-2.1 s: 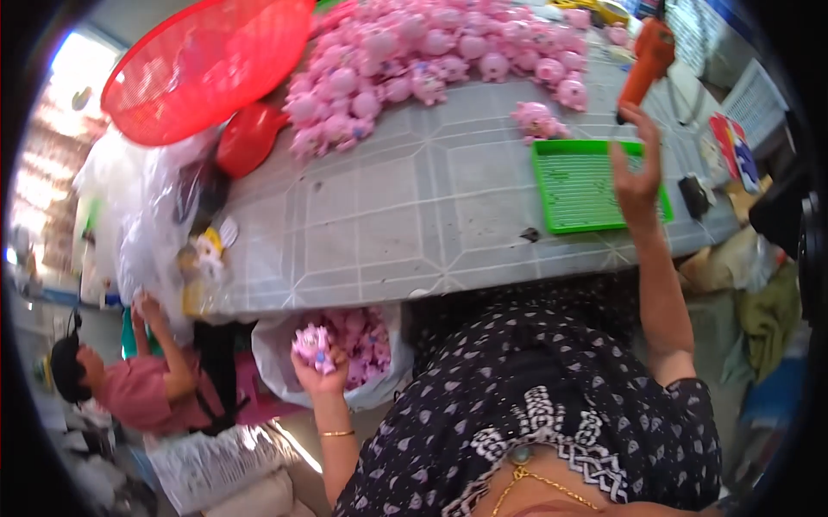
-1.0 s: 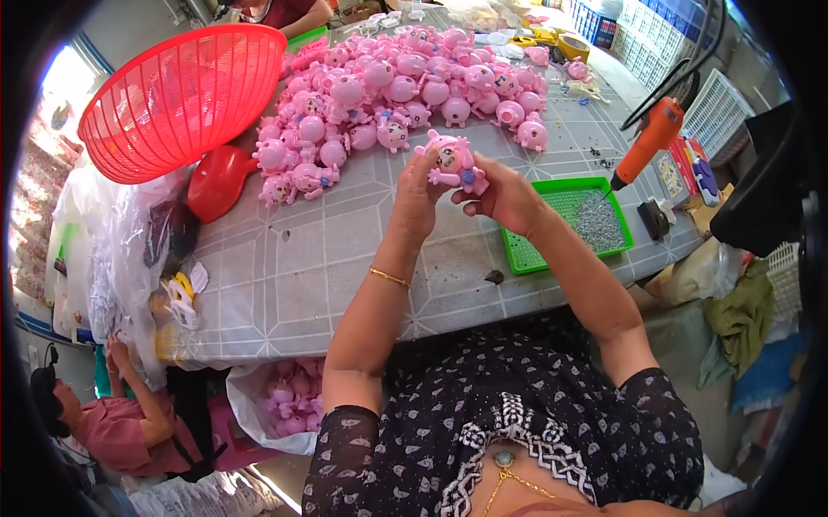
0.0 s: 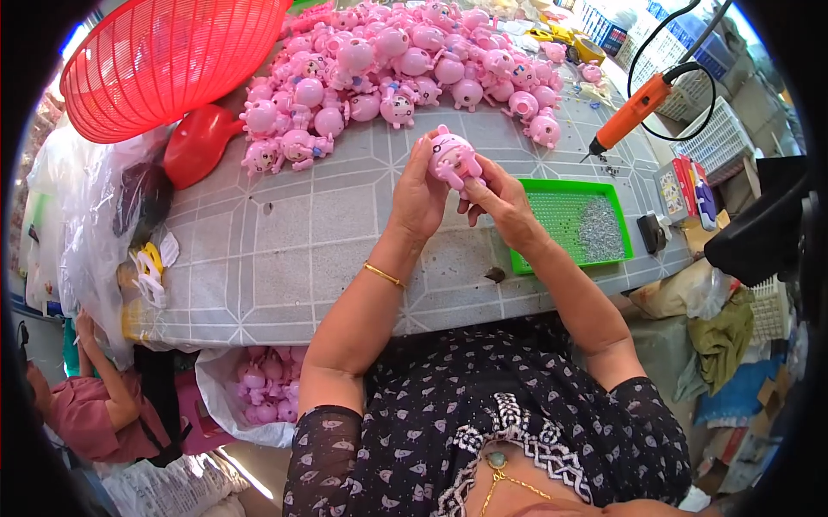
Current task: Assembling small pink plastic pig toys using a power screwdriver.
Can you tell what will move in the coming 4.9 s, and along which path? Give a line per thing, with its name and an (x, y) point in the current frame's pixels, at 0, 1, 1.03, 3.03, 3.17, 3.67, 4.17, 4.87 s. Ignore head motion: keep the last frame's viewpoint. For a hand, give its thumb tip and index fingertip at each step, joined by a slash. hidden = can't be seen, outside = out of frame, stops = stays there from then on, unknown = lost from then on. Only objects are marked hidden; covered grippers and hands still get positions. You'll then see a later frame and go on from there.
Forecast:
pink plastic pig toy: (454, 159) (477, 199) (481, 202) (487, 232) stops
orange power screwdriver: (633, 112) (633, 112) (633, 112) (623, 164) (623, 164) (637, 168) (624, 163) (619, 161)
left hand: (420, 138)/(443, 132) (494, 210)/(486, 185) (496, 214)/(488, 189) (495, 243)/(498, 215) stops
right hand: (469, 180)/(456, 161) (647, 200)/(682, 191) (657, 191)/(691, 184) (580, 160)/(586, 161) (581, 159)/(586, 161) (605, 153)/(609, 164) (583, 144)/(588, 146) (584, 149)/(587, 160)

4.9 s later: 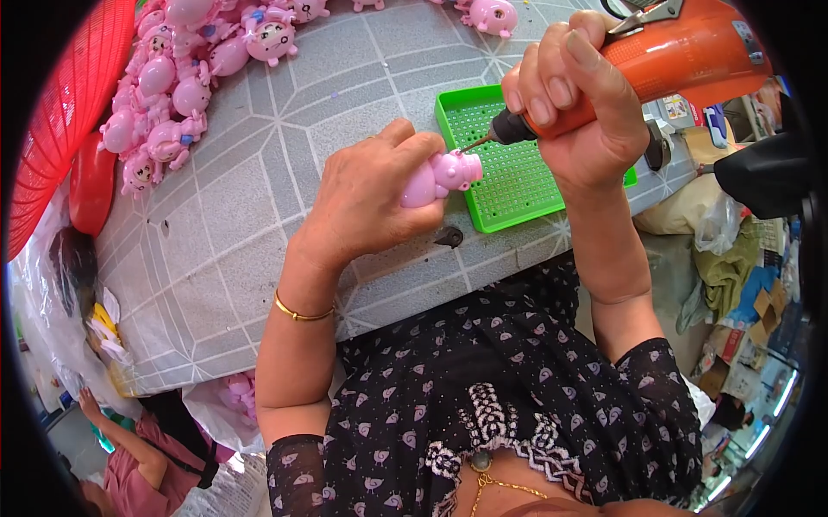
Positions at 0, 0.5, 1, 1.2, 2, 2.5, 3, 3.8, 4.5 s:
pink plastic pig toy: (433, 178) (437, 180) (432, 172) (430, 169) (430, 165) (429, 165) (431, 164) (430, 165) (432, 157)
orange power screwdriver: (640, 65) (644, 72) (648, 64) (642, 70) (620, 67) (661, 84) (635, 82) (631, 87) (646, 108)
left hand: (437, 195)/(439, 158) (443, 197)/(437, 163) (439, 195)/(433, 158) (430, 187)/(427, 151) (433, 184)/(424, 151) (434, 184)/(423, 154) (432, 185)/(424, 149) stops
right hand: (580, 41)/(587, 60) (515, 63)/(548, 79) (555, 29)/(571, 47) (577, 46)/(588, 56) (547, 54)/(557, 59) (630, 53)/(628, 81) (583, 59)/(583, 66) (570, 66)/(573, 74) (504, 101)/(544, 121)

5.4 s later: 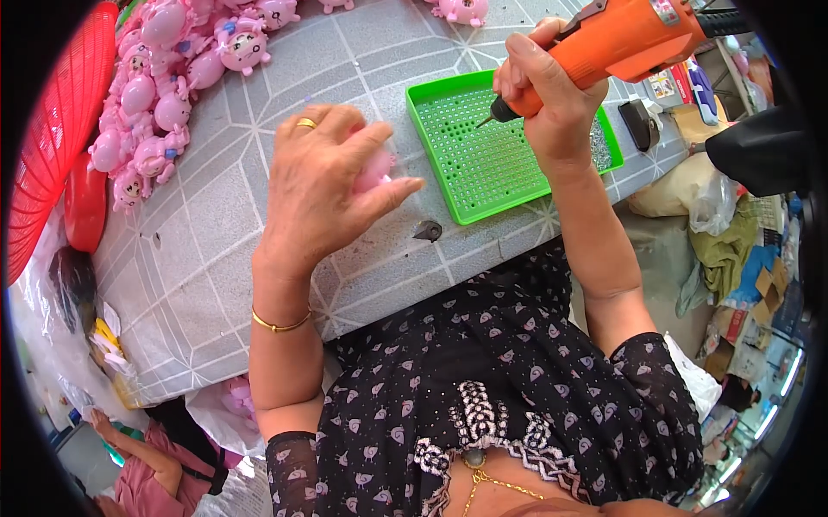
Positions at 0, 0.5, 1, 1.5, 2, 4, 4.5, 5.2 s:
pink plastic pig toy: (371, 169) (363, 177) (412, 168) (407, 168) (407, 169) (407, 163) stops
orange power screwdriver: (599, 45) (590, 43) (655, 64) (601, 48) (590, 52) (593, 62) (627, 71) (590, 65)
left hand: (408, 181)/(379, 135) (368, 220)/(369, 142) (418, 210)/(407, 131) (417, 208)/(409, 128) (417, 207)/(409, 128) (421, 188)/(405, 128) stops
right hand: (518, 43)/(531, 47) (513, 42)/(526, 46) (615, 31)/(608, 31) (486, 27)/(511, 33) (471, 32)/(498, 40) (498, 50)/(517, 59) (544, 41)/(563, 38) (489, 54)/(514, 44)

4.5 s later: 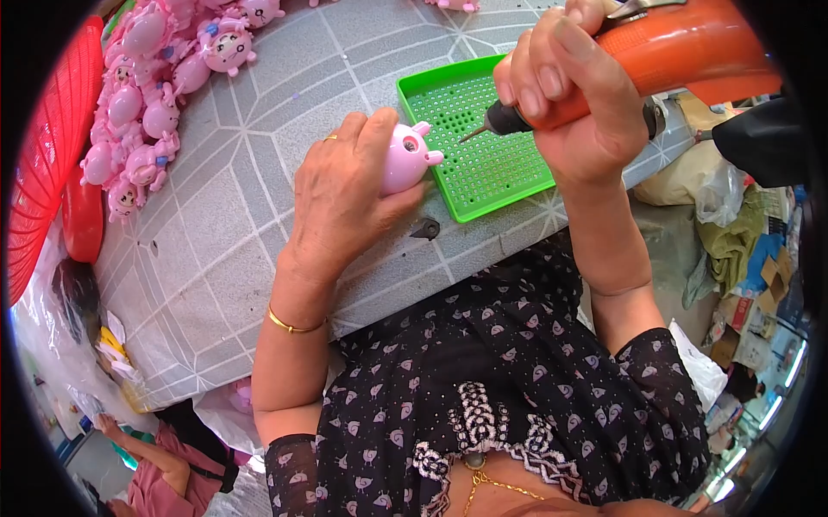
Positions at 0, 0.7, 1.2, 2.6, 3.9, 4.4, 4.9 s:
pink plastic pig toy: (400, 158) (402, 157) (402, 158) (395, 152) (404, 159) (407, 159) (344, 120)
orange power screwdriver: (640, 58) (603, 51) (614, 64) (661, 78) (619, 73) (579, 36) (654, 9)
left hand: (414, 183)/(396, 122) (414, 182)/(395, 118) (413, 182)/(398, 120) (436, 177)/(419, 164) (437, 191)/(404, 123) (440, 191)/(406, 127) (374, 124)/(342, 92)
right hand: (546, 23)/(567, 21) (483, 39)/(512, 27) (508, 36)/(535, 32) (615, 41)/(601, 42) (479, 58)/(524, 38) (378, 113)/(399, 98) outside

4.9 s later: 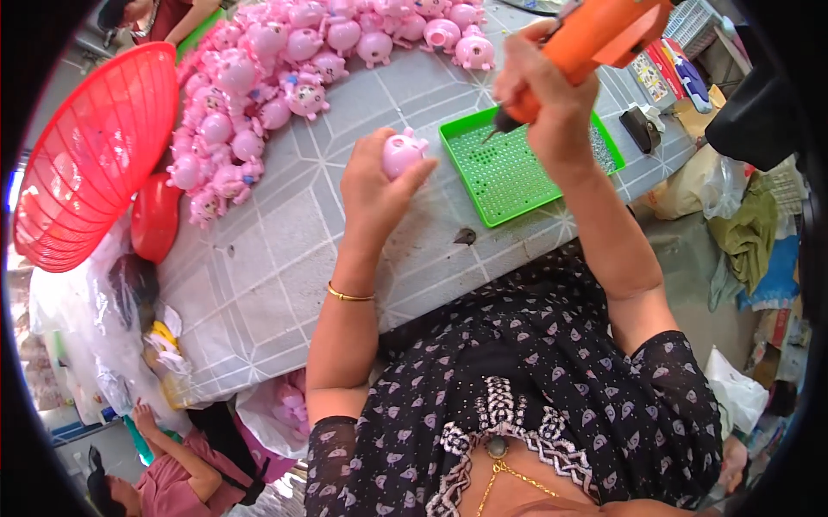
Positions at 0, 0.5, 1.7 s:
pink plastic pig toy: (404, 155) (324, 162) (446, 127)
orange power screwdriver: (582, 45) (601, 27) (601, 27)
left hand: (426, 158)/(402, 135) (262, 149)/(318, 117) (399, 233)/(352, 166)
right hand: (505, 46)/(513, 41) (568, 97)/(591, 67) (473, 81)/(436, 113)

